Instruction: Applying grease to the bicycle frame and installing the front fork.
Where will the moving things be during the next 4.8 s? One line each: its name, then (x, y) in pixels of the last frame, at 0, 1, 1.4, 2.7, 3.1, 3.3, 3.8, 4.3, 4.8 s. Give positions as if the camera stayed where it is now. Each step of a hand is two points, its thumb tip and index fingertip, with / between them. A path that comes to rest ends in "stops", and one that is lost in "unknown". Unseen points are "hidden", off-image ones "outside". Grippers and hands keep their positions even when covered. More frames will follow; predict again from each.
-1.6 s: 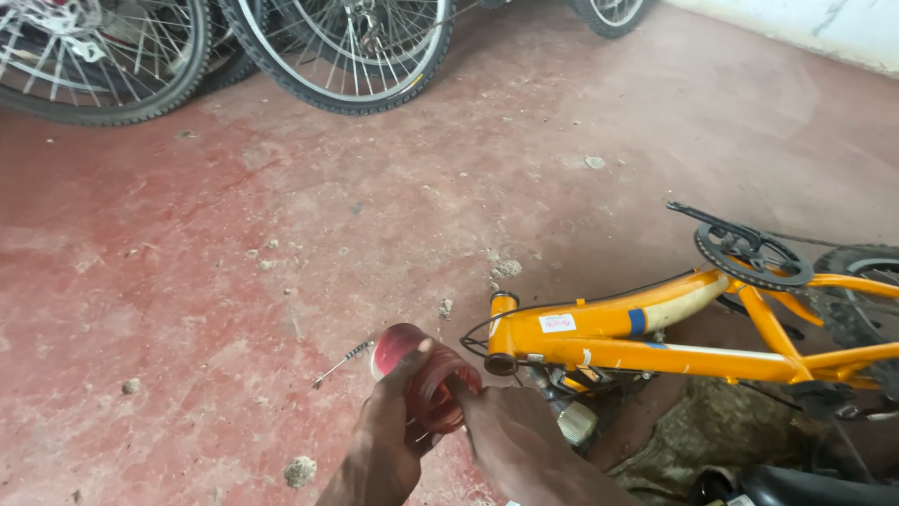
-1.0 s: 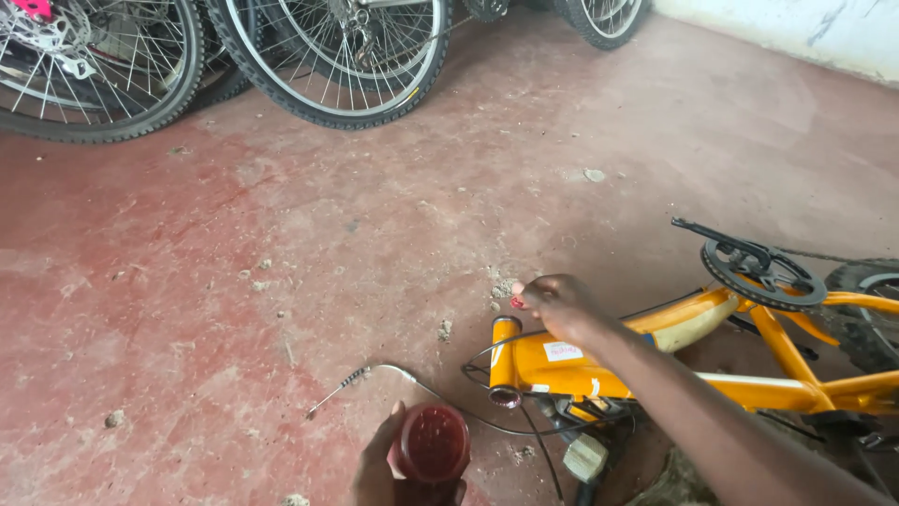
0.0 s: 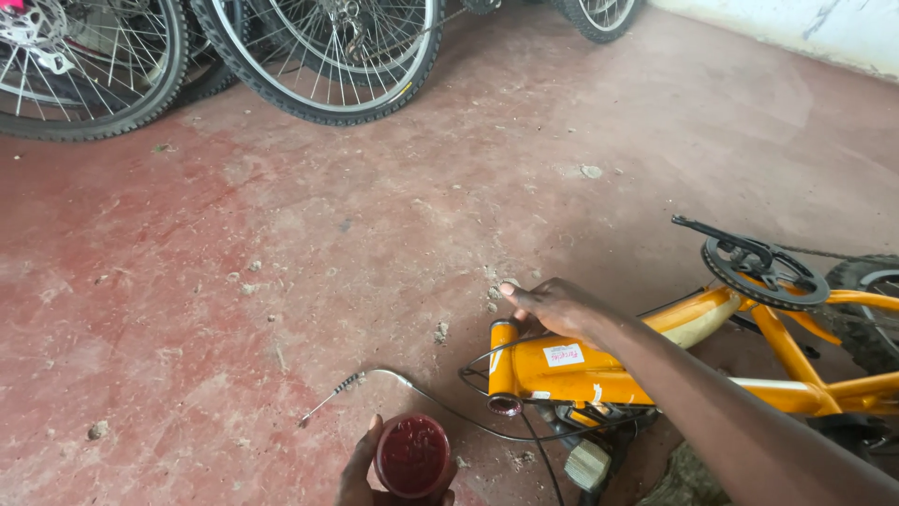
jar of red grease: (413, 458) (422, 461) (423, 460) (427, 465) (427, 459) (427, 456) (426, 449) (431, 457) (432, 457)
right hand: (503, 289)/(515, 325) (497, 286)/(510, 326) (480, 280)/(500, 327) (512, 284)/(513, 331) (491, 277)/(510, 329) (497, 278)/(513, 318) (502, 291)/(513, 321) (519, 285)/(513, 316) (503, 288)/(504, 322)

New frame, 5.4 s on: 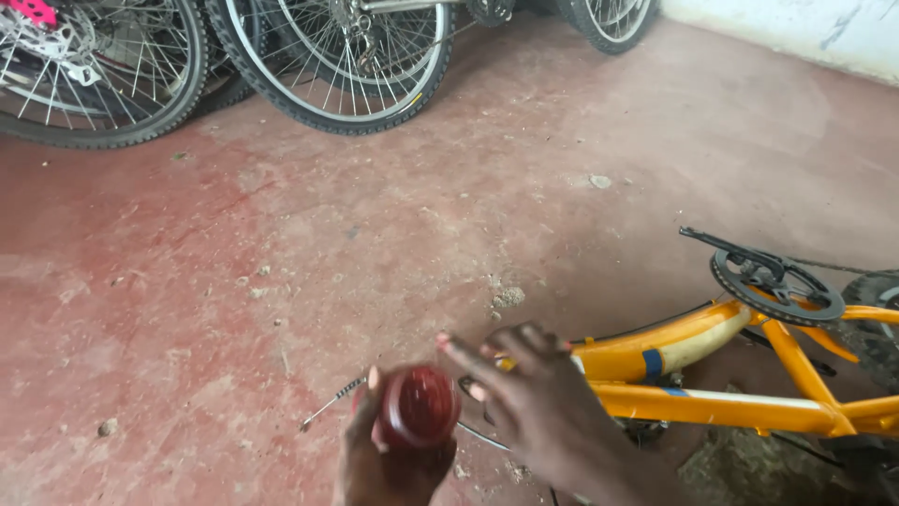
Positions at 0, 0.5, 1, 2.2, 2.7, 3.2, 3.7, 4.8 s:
jar of red grease: (419, 406) (400, 352) (402, 402) hidden hidden hidden hidden hidden
stained beige rag: hidden hidden hidden outside outside (628, 460) (639, 305) (579, 368)
left hand: (369, 380)/(395, 368) (411, 338)/(393, 361) (389, 371)/(424, 375) outside outside (495, 314)/(595, 340) (623, 307)/(683, 331) (463, 188)/(588, 221)
right hand: (482, 390)/(446, 340) (471, 501)/(423, 432) (551, 439)/(554, 363) outside unknown

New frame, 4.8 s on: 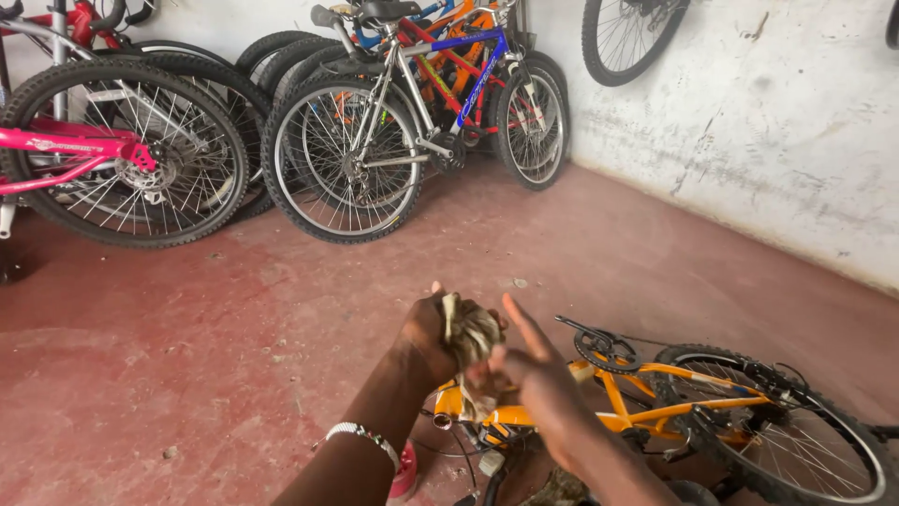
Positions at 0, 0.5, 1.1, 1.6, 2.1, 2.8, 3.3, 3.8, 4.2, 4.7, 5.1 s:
stained beige rag: (471, 342) (511, 336) (464, 353) (508, 331) (538, 364) (535, 359) (505, 316) (522, 357) (537, 390) (537, 346) (511, 364)
left hand: (439, 289)/(472, 300) (488, 307)/(512, 325) (452, 302)/(463, 315) (479, 275)/(513, 299) (525, 298)/(537, 326) (521, 283)/(520, 295) (468, 282)/(475, 286) (466, 302)/(483, 303) (536, 344)/(549, 333) (539, 322)/(527, 325) (454, 303)/(459, 297)
right hand: (500, 353)/(503, 297) (505, 396)/(509, 398) (509, 350)/(484, 365) (516, 331)/(512, 347) (551, 323)/(542, 332) (542, 299)/(527, 313) (511, 311)/(492, 301) (491, 322)/(480, 301) (564, 321)/(523, 354) (546, 332)/(551, 321) (547, 339)/(559, 348)

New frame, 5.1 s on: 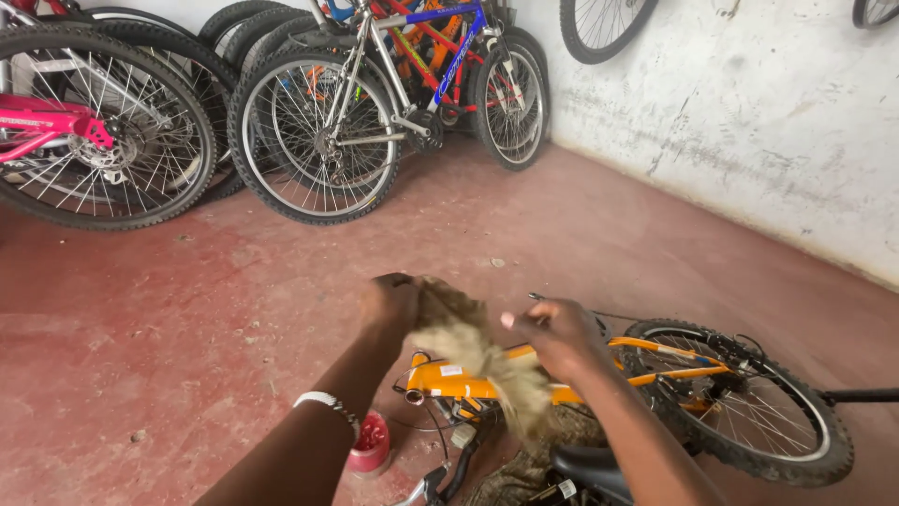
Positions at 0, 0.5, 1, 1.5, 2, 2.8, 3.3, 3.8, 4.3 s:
stained beige rag: (475, 349) (489, 364) (523, 349) (498, 305) (478, 299) (499, 397) (576, 410) outside hidden
left hand: (418, 289)/(424, 283) (496, 291)/(521, 312) (511, 300)/(539, 312) (463, 274)/(491, 283) (445, 274)/(469, 282) (526, 314)/(540, 314) (524, 350)/(515, 360) (545, 474)/(535, 478) (550, 463)/(539, 446)
right hand: (505, 322)/(519, 330) (518, 299)/(494, 327) (578, 295)/(545, 342) (478, 294)/(552, 295) (465, 310)/(456, 341) (519, 318)/(524, 314) (568, 343)/(567, 352) (630, 388)/(630, 400) (637, 499)/(629, 481)

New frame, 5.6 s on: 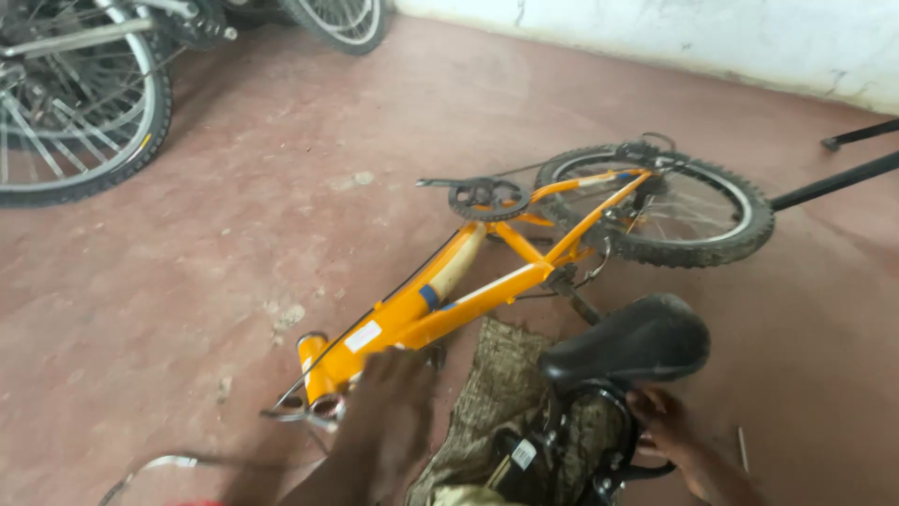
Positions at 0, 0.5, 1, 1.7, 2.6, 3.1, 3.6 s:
black bicycle front fork: (607, 443) (615, 447) (584, 475) hidden outside (67, 305) (82, 381)
left hand: (427, 405)/(430, 379) (498, 482)/(491, 476) outside/(506, 478) outside (20, 354)/(65, 367) outside/(98, 384) outside
right hand: (638, 408)/(640, 398) (647, 424)/(672, 465) unknown

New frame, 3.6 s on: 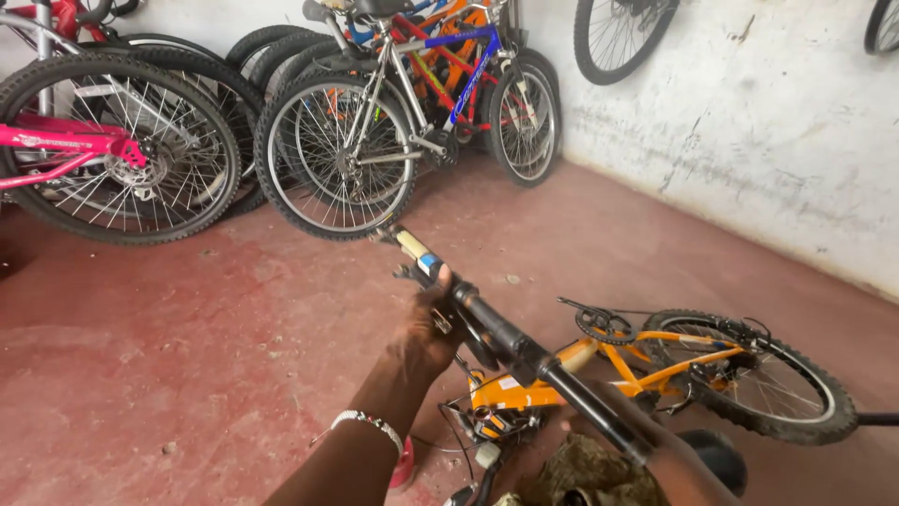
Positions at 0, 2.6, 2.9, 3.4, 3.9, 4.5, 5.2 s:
black bicycle front fork: (489, 326) (489, 334) (491, 342) (482, 337) (436, 312) (505, 317) (525, 374)
yellow bicycle frame with rear wheel: (620, 365) (607, 341) (607, 341) (602, 342) (603, 340) (613, 364) (613, 364)
left hand: (446, 271)/(448, 274) (478, 296)/(486, 302) (482, 312)/(491, 315) (470, 300)/(475, 305) (426, 290)/(425, 291) (492, 282)/(489, 287) (504, 323)/(505, 326)
right hand: (566, 411)/(562, 390) (531, 410)/(515, 411) (527, 410)/(566, 399) (522, 417)/(531, 408) (519, 424)/(515, 420) (580, 471)/(585, 485) (588, 485)/(588, 490)

